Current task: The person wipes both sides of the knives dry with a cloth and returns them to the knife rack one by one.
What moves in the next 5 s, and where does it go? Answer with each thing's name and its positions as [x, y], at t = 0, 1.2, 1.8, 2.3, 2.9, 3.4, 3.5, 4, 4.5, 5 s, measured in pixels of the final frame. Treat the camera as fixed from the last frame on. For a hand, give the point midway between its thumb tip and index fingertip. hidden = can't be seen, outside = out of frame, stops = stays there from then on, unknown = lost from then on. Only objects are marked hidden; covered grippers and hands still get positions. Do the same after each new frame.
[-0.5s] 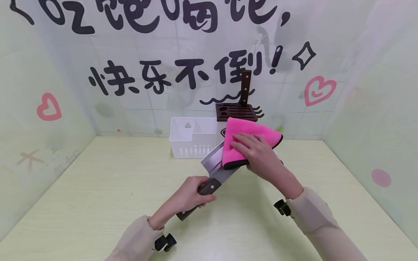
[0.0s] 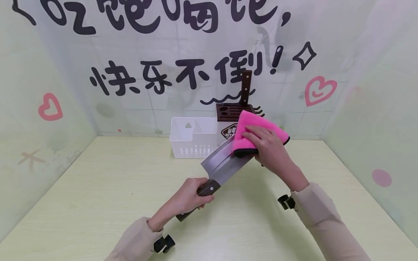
cleaver with dark wooden handle: [221, 168] [220, 160] [221, 161] [223, 163] [223, 166] [221, 167] [220, 166] [214, 165] [211, 162] [214, 162]
pink cloth with black trim: [257, 133] [267, 123] [253, 128] [249, 131] [247, 136] [241, 142] [239, 145] [233, 152] [236, 160] [242, 154]
left hand: [206, 195] [210, 186] [207, 177] [209, 188] [206, 190] [205, 188] [205, 187] [204, 185] [199, 184] [198, 186]
right hand: [241, 144] [265, 124] [244, 133] [243, 135] [232, 146] [222, 156] [220, 159] [216, 168] [220, 173] [227, 169]

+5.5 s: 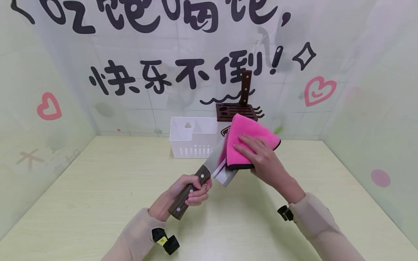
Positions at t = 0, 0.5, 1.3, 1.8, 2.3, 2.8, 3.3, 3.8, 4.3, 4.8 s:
cleaver with dark wooden handle: [216, 163] [216, 163] [212, 166] [203, 168] [204, 168] [206, 169] [209, 171] [217, 179] stops
pink cloth with black trim: [248, 140] [255, 136] [258, 144] [263, 151] [266, 173] [265, 182] [265, 184] stops
left hand: [198, 188] [197, 187] [192, 190] [183, 193] [184, 193] [186, 194] [192, 194] [197, 201] [204, 200] [205, 196]
right hand: [233, 154] [243, 148] [247, 153] [252, 158] [249, 177] [246, 188] [243, 194] [218, 179] [199, 184] [201, 181]

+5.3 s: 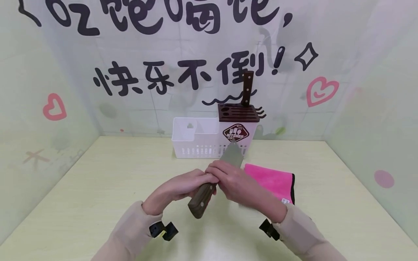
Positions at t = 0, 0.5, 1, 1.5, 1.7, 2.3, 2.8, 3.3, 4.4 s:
cleaver with dark wooden handle: [219, 175] [223, 170] [224, 165] [222, 157] [221, 151] [217, 140] [225, 122] [234, 93] hidden
left hand: [211, 187] [209, 169] [221, 159] [219, 140] [218, 132] [221, 102] [231, 77] [244, 43] unknown
right hand: [205, 177] [213, 169] [214, 159] [210, 150] [210, 144] [217, 135] [225, 114] [235, 81] unknown

